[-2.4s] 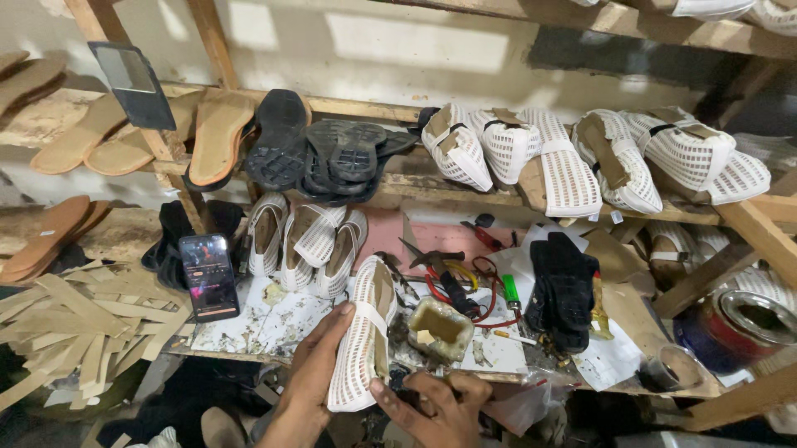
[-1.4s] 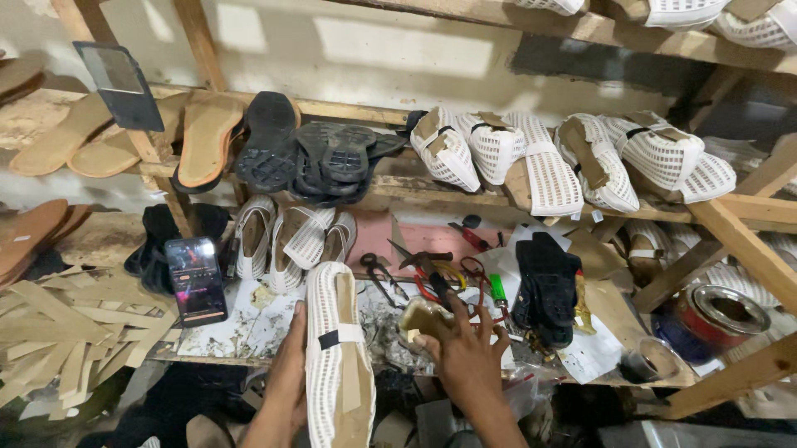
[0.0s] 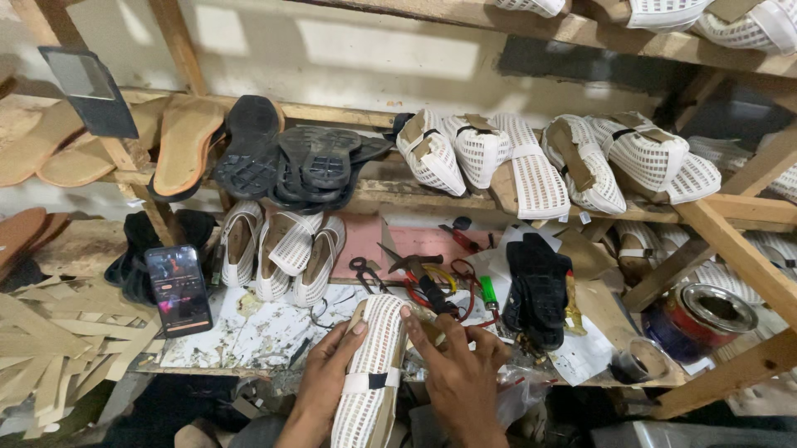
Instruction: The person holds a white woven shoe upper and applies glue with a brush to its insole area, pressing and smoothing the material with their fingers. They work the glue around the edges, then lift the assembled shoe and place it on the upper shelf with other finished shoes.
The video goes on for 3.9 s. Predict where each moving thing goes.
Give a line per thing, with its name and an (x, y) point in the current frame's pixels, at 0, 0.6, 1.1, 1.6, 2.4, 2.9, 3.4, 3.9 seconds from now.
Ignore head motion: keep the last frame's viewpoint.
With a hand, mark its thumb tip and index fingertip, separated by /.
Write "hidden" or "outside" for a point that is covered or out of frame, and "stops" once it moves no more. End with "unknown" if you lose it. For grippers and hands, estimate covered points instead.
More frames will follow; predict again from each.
white woven shoe upper on a last: (370, 377) (364, 377) (355, 375) (343, 371) (359, 370) (356, 368) (344, 371) (344, 363)
left hand: (360, 328)/(374, 326) (353, 330)/(379, 335) (338, 333)/(370, 342) (325, 336)/(353, 334) (350, 335)/(359, 314) (343, 328)/(364, 332) (326, 329)/(359, 331) (332, 324)/(359, 320)
right hand: (440, 358)/(406, 320) (436, 360)/(401, 326) (425, 350)/(416, 314) (426, 338)/(431, 332) (417, 370)/(392, 326) (426, 366)/(383, 346) (429, 344)/(407, 308) (423, 338)/(429, 321)

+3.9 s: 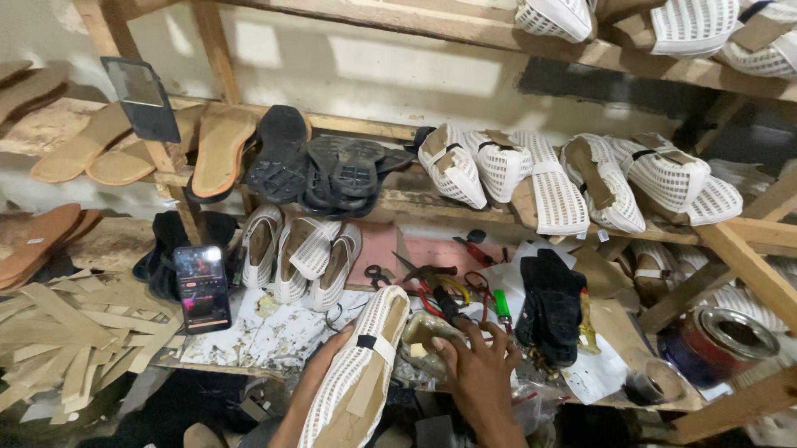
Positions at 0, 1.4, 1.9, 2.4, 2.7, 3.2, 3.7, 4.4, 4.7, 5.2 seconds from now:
white woven shoe upper on a last: (356, 371) (376, 373) (376, 368) (371, 382) (360, 384) (371, 339) (375, 347) (384, 349) (384, 349) (390, 353)
left hand: (346, 331)/(372, 329) (370, 335)/(373, 316) (372, 331)/(367, 311) (366, 344)/(385, 338) (356, 354)/(372, 349) (346, 317)/(378, 317) (369, 312)/(385, 306) (380, 310)/(385, 293) (378, 312)/(382, 295) (385, 319)/(383, 300)
right hand: (435, 350)/(442, 333) (433, 390)/(410, 342) (435, 399)/(406, 360) (463, 362)/(443, 313) (444, 380)/(413, 340) (426, 350)/(431, 323) (448, 343)/(434, 346) (424, 381)/(401, 341) (425, 384)/(402, 342) (429, 390)/(403, 352)

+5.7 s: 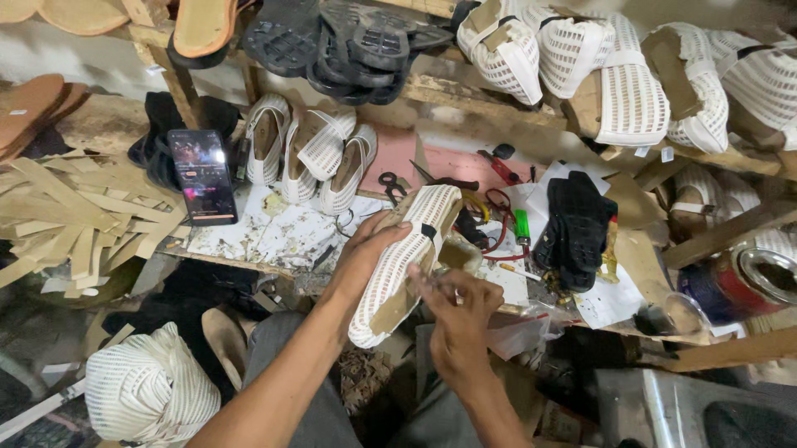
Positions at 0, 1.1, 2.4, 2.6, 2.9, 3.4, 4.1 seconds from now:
white woven shoe upper on a last: (403, 265) (397, 252) (399, 254) (398, 256) (395, 258) (390, 249) (360, 238)
left hand: (403, 228)/(405, 213) (391, 218)/(405, 213) (392, 217)/(405, 213) (393, 218)/(410, 219) (393, 218)/(411, 222) (370, 212)/(405, 217) (369, 257)/(338, 203)
right hand: (440, 318)/(404, 283) (436, 299)/(415, 251) (415, 313)/(384, 284) (433, 298)/(404, 256) (422, 301)/(388, 277) (374, 312)/(417, 272) (446, 267)/(452, 237)

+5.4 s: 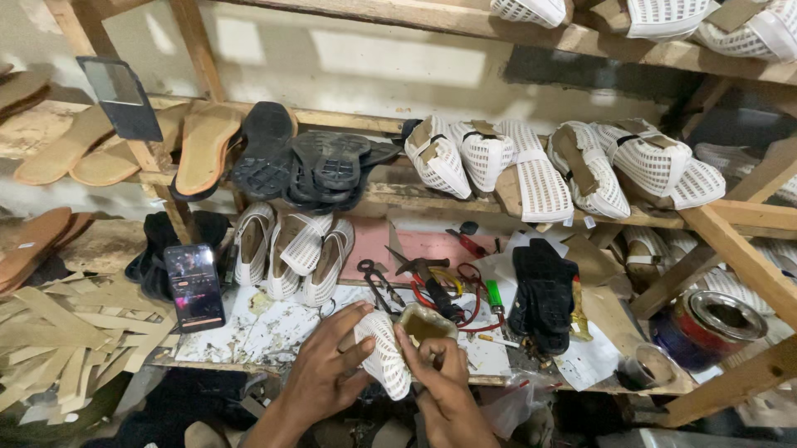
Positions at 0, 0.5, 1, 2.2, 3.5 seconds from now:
white woven shoe upper on a last: (381, 353) (383, 351) (377, 347) (361, 340) (374, 376)
left hand: (374, 373)/(374, 337) (378, 372)/(376, 330) (379, 376)/(364, 319) (362, 355)/(338, 292) (378, 347)/(383, 314)
right hand: (432, 404)/(400, 337) (422, 389)/(400, 342) (435, 369)/(402, 346) (427, 349)/(410, 315) (432, 337)/(410, 297)

